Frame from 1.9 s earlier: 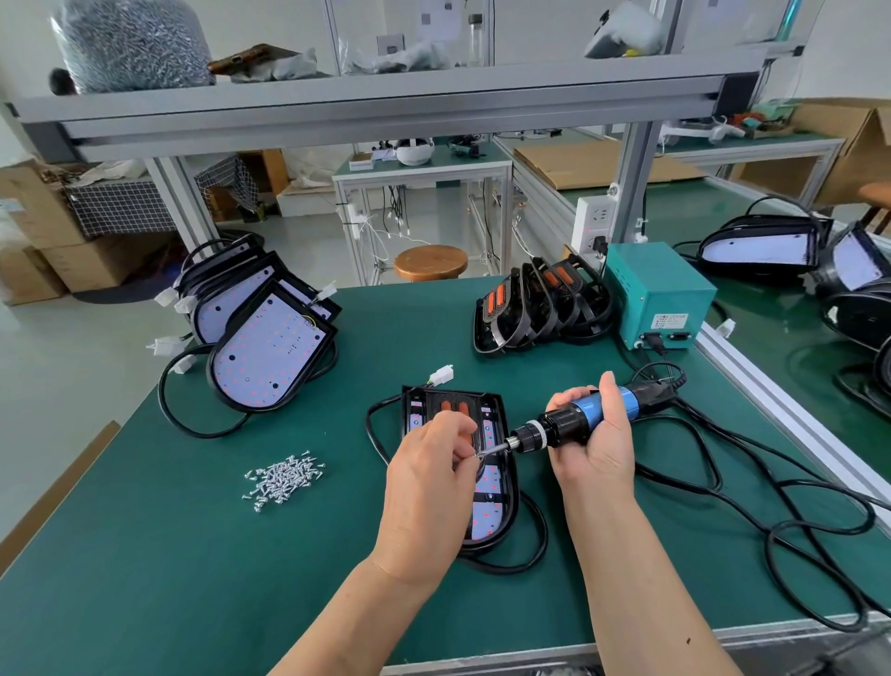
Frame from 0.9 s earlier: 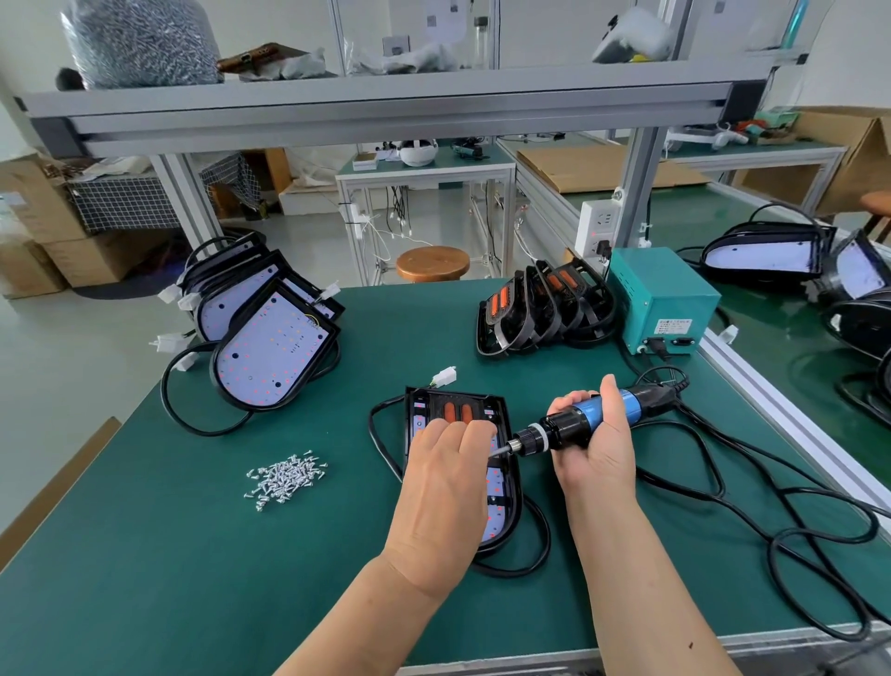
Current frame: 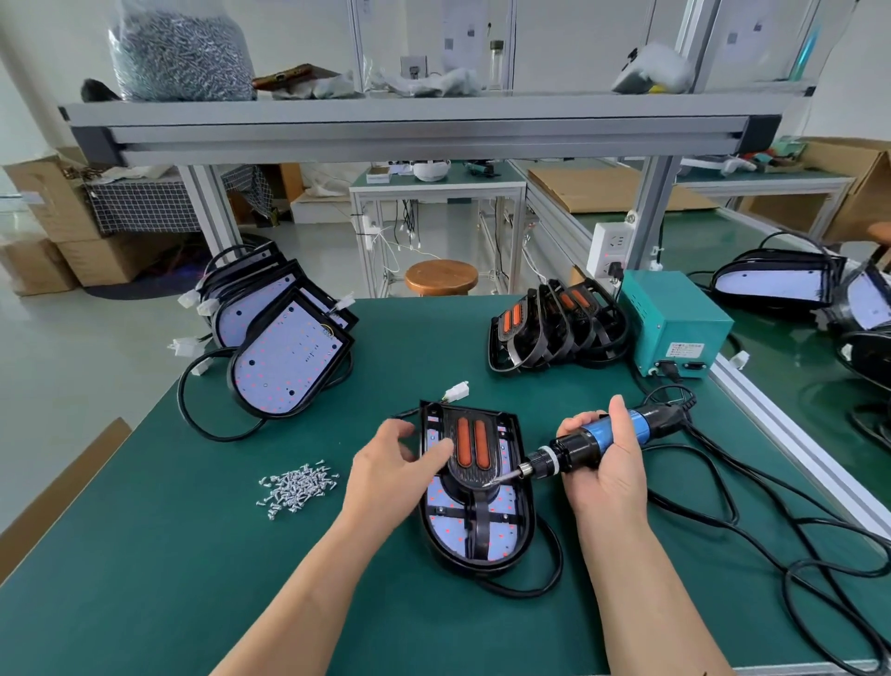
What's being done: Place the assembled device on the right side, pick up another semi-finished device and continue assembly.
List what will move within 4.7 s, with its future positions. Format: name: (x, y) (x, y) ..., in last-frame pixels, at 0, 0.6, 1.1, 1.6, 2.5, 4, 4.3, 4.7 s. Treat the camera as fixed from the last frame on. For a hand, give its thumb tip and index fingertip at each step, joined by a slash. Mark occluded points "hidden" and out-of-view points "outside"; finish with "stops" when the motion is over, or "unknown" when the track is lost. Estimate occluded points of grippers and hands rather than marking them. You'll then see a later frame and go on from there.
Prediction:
blue and black electric screwdriver: (599, 436) (599, 414) (559, 299) (514, 287) (493, 294) (597, 417) (599, 418) (591, 419)
small silver screw: (487, 485) (485, 458) (446, 423) (430, 418) (427, 421) hidden hidden hidden
left hand: (451, 440)/(418, 427) (464, 451)/(447, 413) (457, 451)/(453, 419) (459, 449)/(447, 416) (456, 449)/(453, 423) (458, 445)/(457, 421) (449, 443)/(448, 430) (424, 443)/(415, 435)
right hand: (604, 394)/(602, 409) (601, 370)/(599, 387) (525, 271)/(547, 282) (479, 270)/(505, 268) (455, 291)/(479, 280) (573, 416)/(604, 416) (582, 409)/(607, 414) (510, 442)/(514, 419)

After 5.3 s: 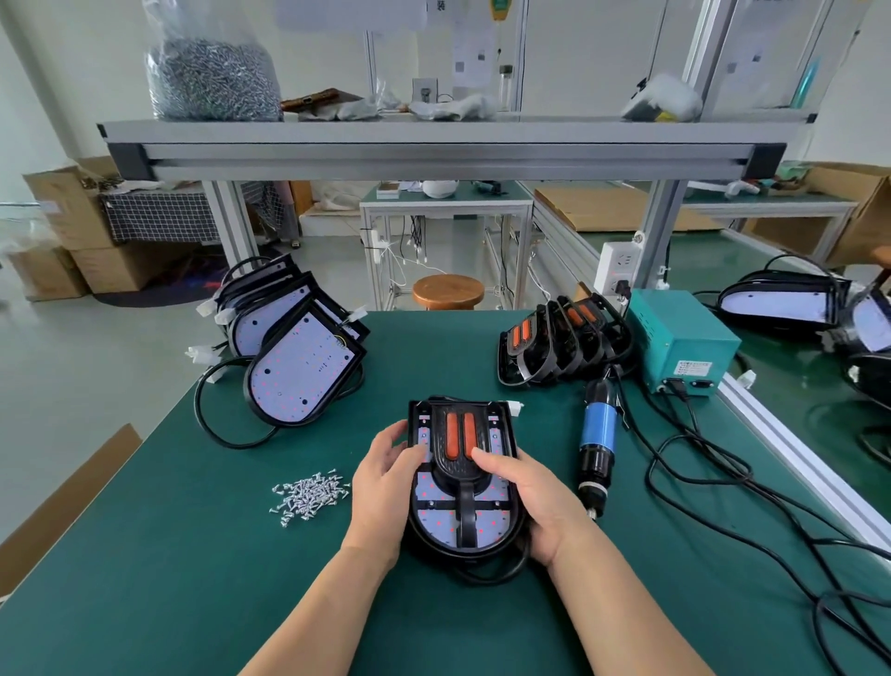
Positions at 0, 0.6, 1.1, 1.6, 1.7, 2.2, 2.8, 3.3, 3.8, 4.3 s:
assembled black lamp with orange strips: (464, 477) (473, 473) (499, 442) (805, 358) (860, 361) outside outside (788, 390) stops
left hand: (428, 450)/(419, 424) (435, 434)/(452, 461) (415, 437)/(417, 475) (431, 458)/(447, 460) stops
right hand: (468, 457)/(459, 445) (475, 468)/(451, 451) (500, 445)/(496, 418) (759, 374)/(781, 351) (816, 374)/(838, 362) outside/(890, 457) (865, 421)/(845, 429) (818, 424)/(809, 439) (534, 407)/(546, 391) (470, 445)/(462, 427)

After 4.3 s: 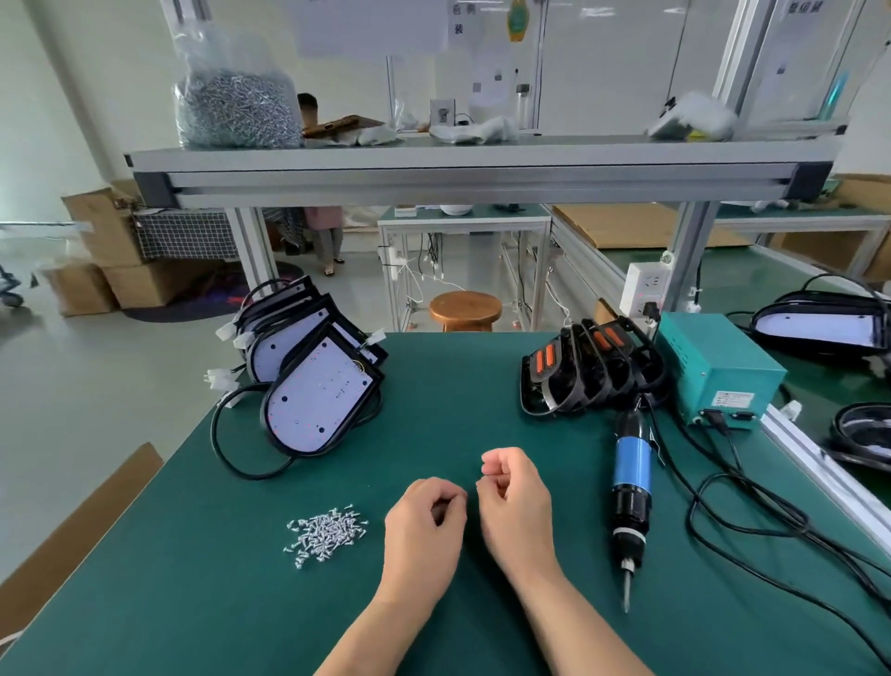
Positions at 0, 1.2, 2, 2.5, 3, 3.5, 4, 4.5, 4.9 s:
black lamp housing with white LED board: (320, 394) (365, 396) (499, 430) (506, 429) (484, 467) (499, 493) (505, 516) (519, 526) (518, 527)
black cover frame with orange strips: (551, 372) (551, 372) (551, 372) (551, 372) (551, 372) (551, 372) (551, 372) (550, 369) (568, 344)
left hand: (455, 500)/(470, 501) (347, 404)/(330, 395) (381, 429)/(371, 423) (442, 488)/(439, 493) (420, 499)/(422, 499) (404, 494)/(405, 458) (447, 487)/(449, 476) (470, 513)/(460, 466) (471, 496)/(458, 461)
right hand: (492, 481)/(482, 461) (492, 471)/(482, 456) (523, 463)/(524, 438) (528, 454)/(538, 428) (529, 470)/(521, 444) (551, 506)/(558, 453) (557, 540)/(566, 472) (570, 357)/(602, 349) (593, 388)/(594, 382)

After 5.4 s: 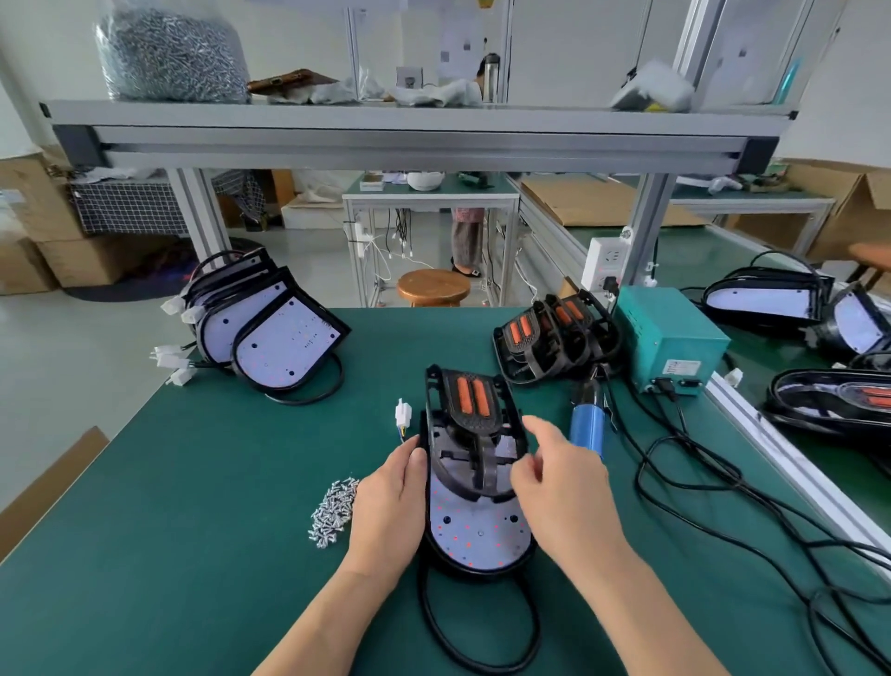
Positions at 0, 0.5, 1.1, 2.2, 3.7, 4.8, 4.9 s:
blue and black electric screwdriver: (588, 432) (588, 432) (588, 432) (585, 432) (667, 424) (689, 370) (687, 374)
black lamp housing with white LED board: (477, 513) (480, 495) (465, 496) (488, 496) stops
black cover frame with orange strips: (473, 429) (481, 471) (471, 468) (486, 469) stops
left hand: (414, 447)/(434, 445) (438, 449)/(433, 437) (443, 460)/(452, 449) (387, 447)/(396, 444) (359, 465)/(366, 469) (484, 474)/(493, 464) (488, 473)/(495, 464)
right hand: (526, 453)/(522, 408) (523, 497)/(514, 485) (461, 455)/(456, 414) (563, 450)/(607, 422) (642, 394)/(627, 392) (645, 329)/(654, 338) (648, 332)/(655, 341)

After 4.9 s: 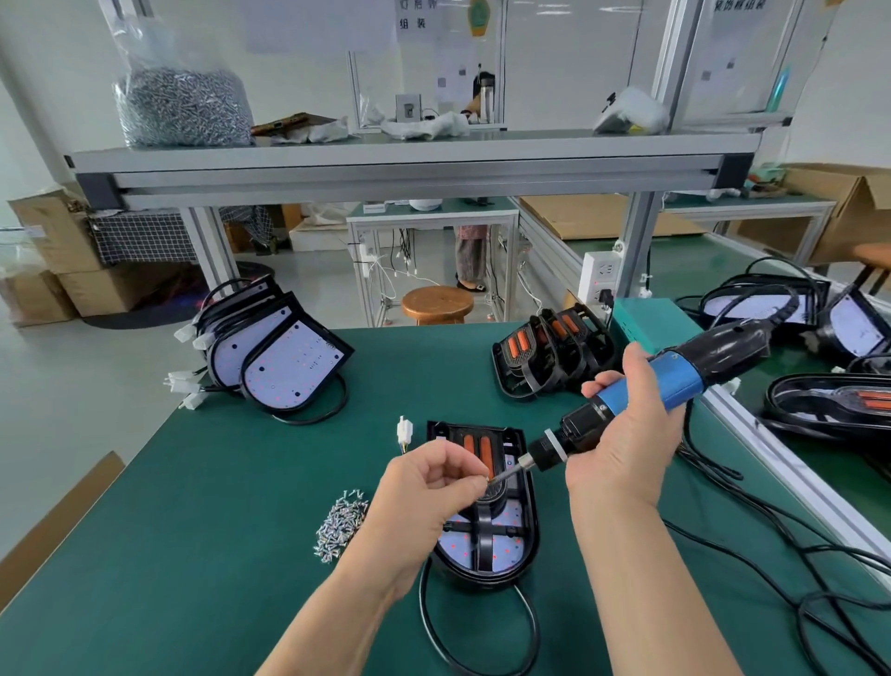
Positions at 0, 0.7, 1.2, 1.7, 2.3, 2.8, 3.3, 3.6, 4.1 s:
blue and black electric screwdriver: (647, 386) (657, 400) (652, 435) (667, 387) (585, 317) (566, 326) (552, 326) (520, 334) (597, 317)
small silver screw: (491, 479) (493, 479) (500, 499) (520, 482) (510, 441) (509, 445) (506, 440) hidden hidden
left hand: (483, 486)/(488, 477) (488, 487)/(490, 480) (483, 503)/(505, 469) (450, 467)/(410, 460) (473, 483)/(448, 472) (475, 481)/(450, 473) (476, 478)/(455, 463) (471, 484)/(454, 469) (473, 480)/(452, 462)
right hand: (629, 345)/(637, 353) (640, 356)/(648, 365) (626, 396)/(637, 405) (633, 355)/(651, 359) (551, 300)/(571, 305) (534, 311)/(555, 318) (519, 327)/(539, 326) (491, 331)/(510, 324) (564, 312)/(581, 307)

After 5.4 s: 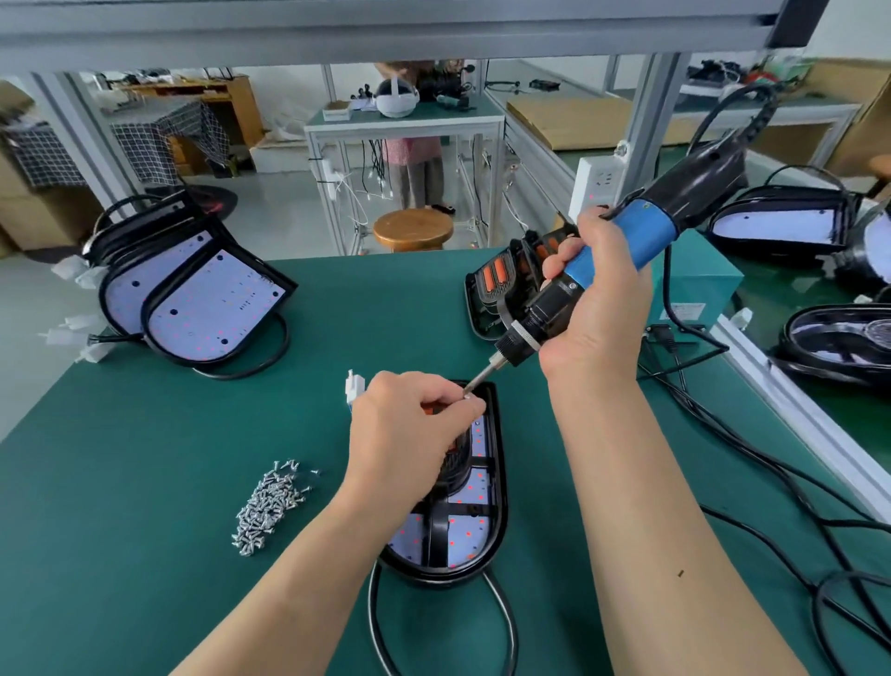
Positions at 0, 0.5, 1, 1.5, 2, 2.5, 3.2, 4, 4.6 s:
blue and black electric screwdriver: (626, 240) (610, 240) (603, 244) (591, 246) (629, 256) (603, 256) (569, 249) (527, 244) (537, 248)
small silver screw: (466, 393) (463, 399) (460, 405) (456, 408) (484, 395) (482, 405) (479, 407) (479, 406) (474, 402)
left hand: (478, 398)/(468, 422) (469, 400)/(462, 423) (462, 404)/(454, 425) (436, 419)/(432, 436) (448, 406)/(391, 360) (456, 419)/(412, 395) stops
right hand: (574, 219)/(583, 221) (556, 222)/(570, 220) (545, 225)/(561, 228) (531, 232)/(550, 232) (578, 238)/(599, 239) (553, 243)/(577, 242) (514, 238)/(541, 233) (479, 238)/(506, 230) (485, 242)/(503, 224)

